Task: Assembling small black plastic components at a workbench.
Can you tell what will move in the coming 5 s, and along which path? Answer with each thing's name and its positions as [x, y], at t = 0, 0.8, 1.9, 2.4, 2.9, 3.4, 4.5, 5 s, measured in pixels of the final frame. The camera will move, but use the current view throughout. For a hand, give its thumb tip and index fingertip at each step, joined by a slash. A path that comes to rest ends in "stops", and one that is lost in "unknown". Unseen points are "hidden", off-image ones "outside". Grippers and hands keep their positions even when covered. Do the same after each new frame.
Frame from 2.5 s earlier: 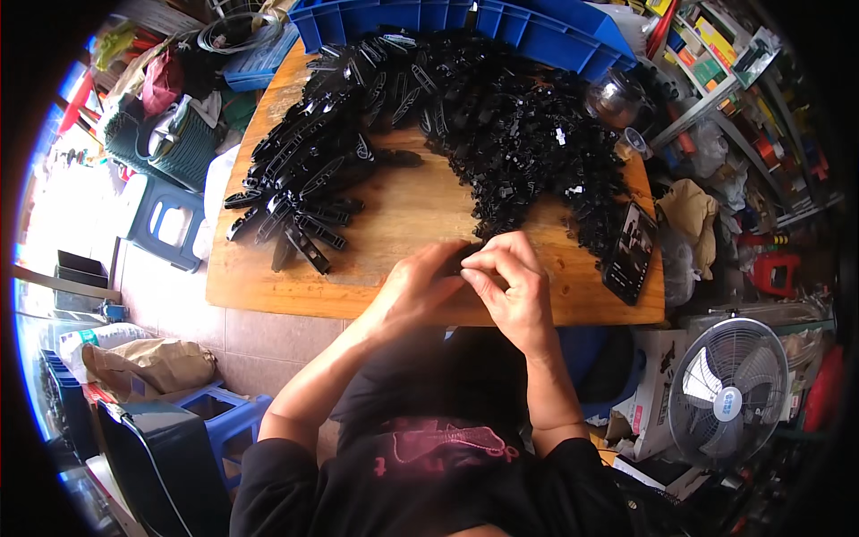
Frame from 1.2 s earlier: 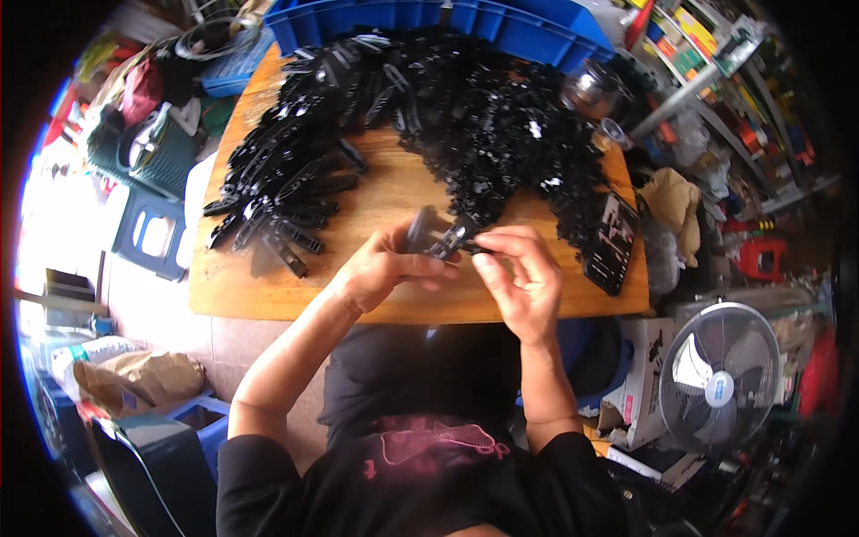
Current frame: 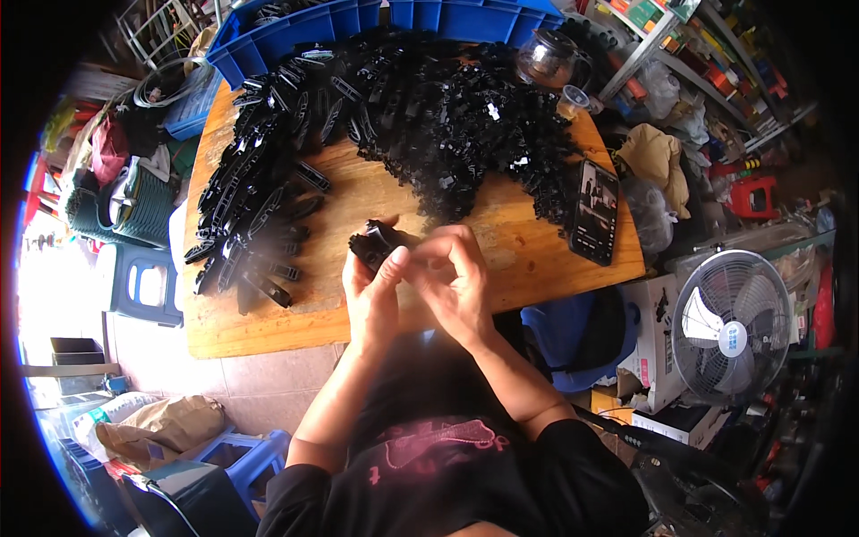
bunch of black oblong plastic shells: [376, 246] [251, 163] [355, 239] [368, 259] [343, 225] hidden hidden hidden
bunch of black oblong plastic shells: hidden hidden hidden hidden hidden hidden [380, 270] [405, 267]
left hand: [396, 252]/[379, 227] [278, 168]/[279, 138] [356, 239]/[367, 224] [392, 281]/[384, 242] [366, 248]/[345, 198] [286, 15]/[289, 12] [388, 278]/[383, 253] [426, 278]/[420, 253]
right hand: [406, 262]/[421, 242] [459, 236]/[460, 225] [443, 239]/[441, 226] [396, 266]/[394, 254] [429, 223]/[434, 190] [485, 184]/[485, 177] [497, 230]/[499, 213] [444, 269]/[433, 263]

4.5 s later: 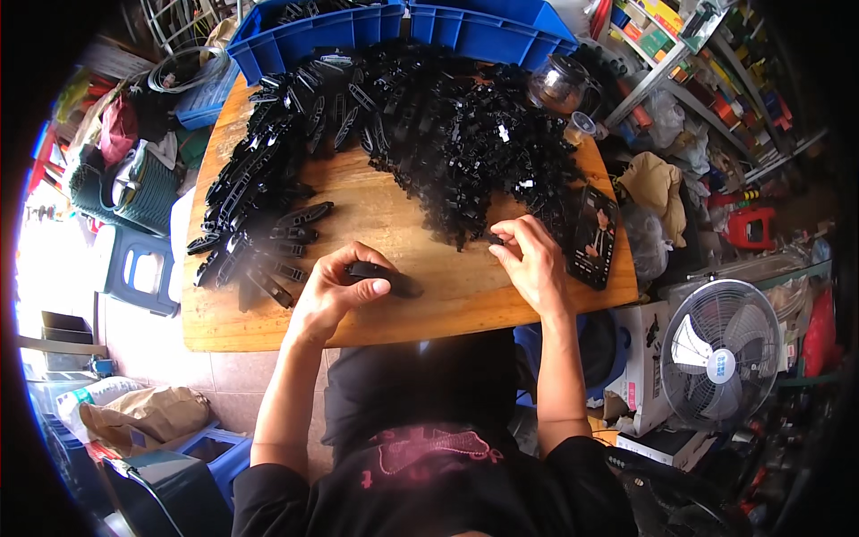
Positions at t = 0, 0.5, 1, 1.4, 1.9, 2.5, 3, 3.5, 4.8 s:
bunch of black oblong plastic shells: [381, 279] [406, 278] [389, 289] [404, 285] [289, 215] [303, 216] [312, 188] [330, 196] [332, 323]
left hand: [390, 288]/[386, 263] [426, 290]/[421, 265] [399, 294]/[396, 286] [398, 294]/[406, 272] [299, 211]/[295, 196] [302, 226]/[300, 203] [309, 194]/[305, 162] [333, 169]/[343, 164] [337, 321]/[324, 284]
right hand: [496, 247]/[499, 231] [444, 283]/[435, 277] [413, 292]/[419, 278] [413, 294]/[425, 275] [451, 246]/[458, 238] [496, 235]/[500, 229] [482, 226]/[492, 219] [478, 233]/[481, 218] [366, 324]/[354, 278]

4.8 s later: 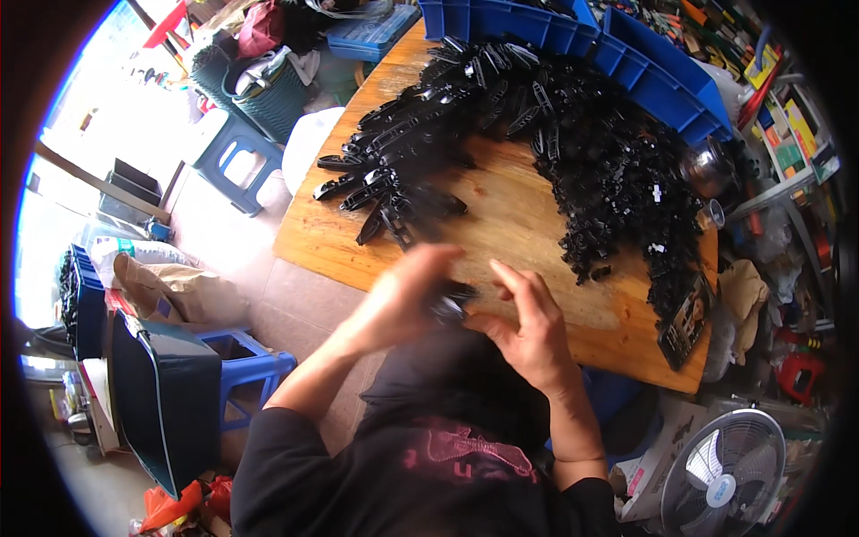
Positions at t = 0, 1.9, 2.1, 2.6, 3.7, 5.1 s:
bunch of black oblong plastic shells: [450, 301] [494, 236] [512, 239] [519, 246] [513, 266] hidden
small black plastic clip: hidden [599, 275] [590, 281] [562, 268] hidden hidden
left hand: [454, 301]/[460, 261] [498, 239]/[509, 234] [525, 262]/[526, 238] [526, 280]/[536, 249] [515, 289]/[517, 261] outside
right hand: [482, 316]/[495, 270] [602, 282]/[605, 274] [601, 282]/[598, 270] [567, 281]/[572, 261] [537, 288]/[545, 281] [602, 270]/[610, 257]

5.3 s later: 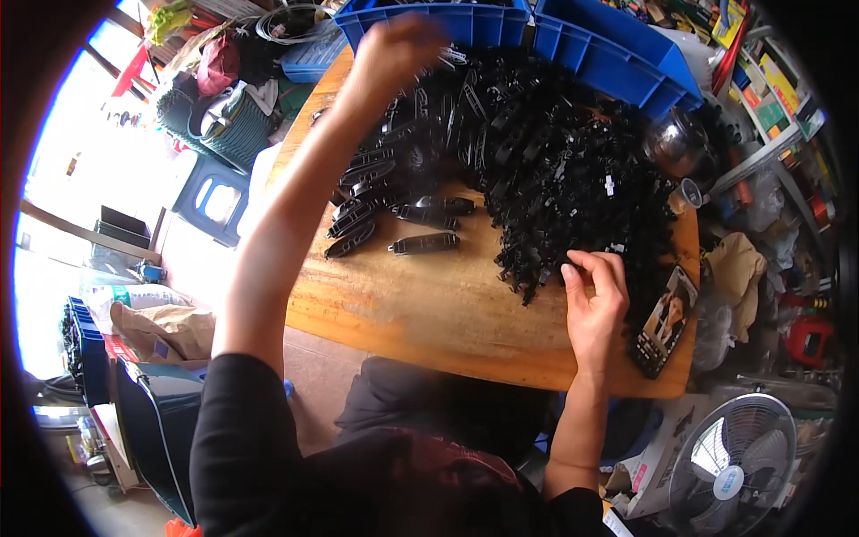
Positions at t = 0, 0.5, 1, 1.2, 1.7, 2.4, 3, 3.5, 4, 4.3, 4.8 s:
black oblong plastic shell: hidden [455, 283] [451, 312] [453, 321] [420, 250] [425, 266] [420, 267] [430, 306] [438, 197] [446, 241] [424, 246]
black oblong plastic shell: [424, 243] [424, 243] [424, 243] [424, 243] [437, 267] [455, 301] [453, 300] [450, 314] hidden hidden hidden
small black plastic clip: hidden hidden hidden hidden [558, 283] [494, 312] [451, 322] hidden hidden hidden hidden
left hand: [432, 56]/[430, 49] [438, 276]/[457, 281] [456, 340]/[457, 296] [449, 345]/[456, 308] [404, 248]/[425, 228] [448, 284]/[465, 279] [448, 290]/[458, 285] [443, 335]/[446, 297] [423, 211]/[429, 183] [434, 245]/[443, 224] [424, 265]/[430, 234]
right hand: [566, 268]/[572, 256] [492, 320]/[491, 309] [465, 322]/[475, 304] [456, 329]/[474, 304] [554, 294]/[562, 281] [494, 318]/[506, 312] [459, 326]/[471, 312] [448, 320]/[465, 298] [546, 284]/[554, 272] [546, 303]/[546, 296] [540, 301]/[542, 292]

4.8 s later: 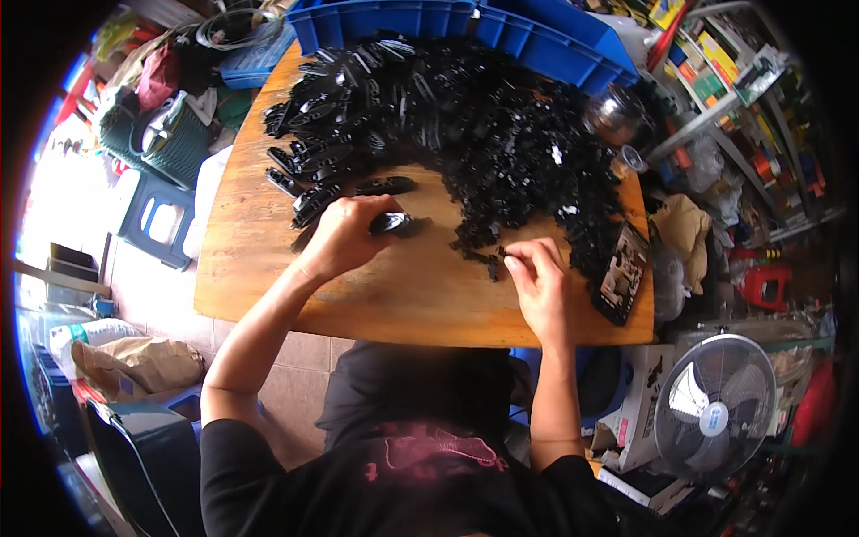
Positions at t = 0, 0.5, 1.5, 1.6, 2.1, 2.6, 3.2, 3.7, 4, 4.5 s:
black oblong plastic shell: [389, 223] [388, 238] outside hidden hidden hidden hidden hidden hidden hidden
black oblong plastic shell: [387, 187] [387, 187] [387, 187] [387, 187] [399, 187] [414, 242] [406, 260] [392, 280] [285, 239] [315, 252]
black oblong plastic shell: [308, 231] [308, 231] [308, 231] [308, 231] [308, 231] [308, 231] [308, 231] [308, 231] [321, 235] [340, 240]
left hand: [391, 241]/[393, 211] [418, 263]/[415, 242] outside outside [369, 209]/[393, 175] [402, 241]/[428, 230] [425, 277]/[423, 251] [388, 288]/[382, 255] [308, 242]/[306, 230] [325, 247]/[320, 237]
right hand: [507, 262]/[508, 253] [431, 269]/[431, 261] [469, 221]/[486, 175] [481, 220]/[490, 185] [512, 265]/[515, 252] [484, 277]/[490, 262] [430, 268]/[434, 262] [403, 294]/[408, 274] [439, 273]/[449, 254] [464, 290]/[467, 279]

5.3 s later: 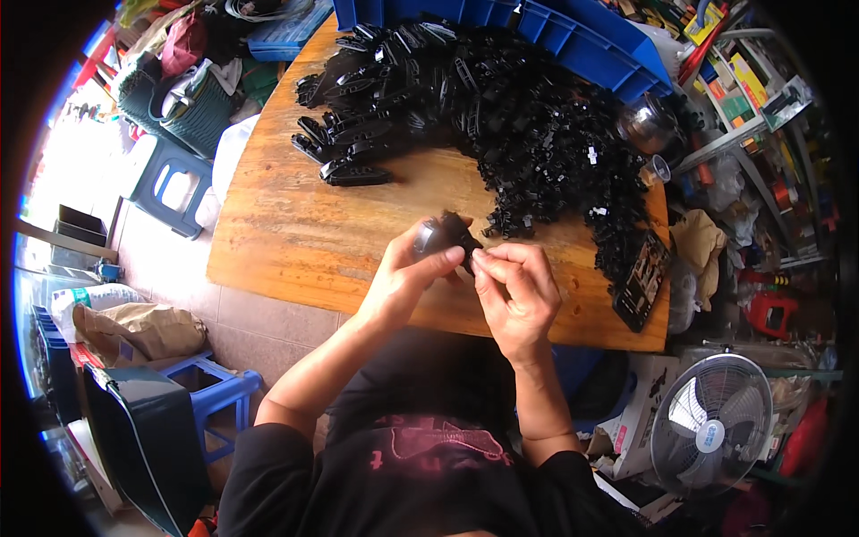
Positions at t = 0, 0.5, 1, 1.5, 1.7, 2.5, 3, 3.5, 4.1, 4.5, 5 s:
black oblong plastic shell: [429, 239] [419, 256] [354, 187] [385, 189] [388, 188] [443, 265] [436, 198] hidden hidden hidden hidden
black oblong plastic shell: [357, 176] [357, 176] [384, 182] [411, 190] [420, 192] [467, 249] hidden hidden hidden hidden hidden
black oblong plastic shell: hidden hidden hidden hidden hidden hidden hidden hidden [407, 188] [459, 257] [444, 278]
left hand: [464, 257]/[467, 231] [445, 264]/[435, 248] [351, 192]/[349, 172] [370, 196]/[382, 171] [417, 208]/[418, 190] [449, 292]/[453, 247] [446, 223]/[448, 193] [384, 18]/[379, 11] [386, 200]/[391, 175] [460, 279]/[458, 250] [456, 294]/[446, 274]
right hand: [478, 267]/[478, 256] [445, 282]/[458, 255] [530, 229]/[534, 214] [520, 249]/[524, 230] [509, 259]/[510, 232] [461, 277]/[469, 265] [484, 250]/[495, 224] [524, 247]/[530, 238] [513, 249]/[518, 237] [476, 273]/[479, 264] [463, 288]/[466, 282]

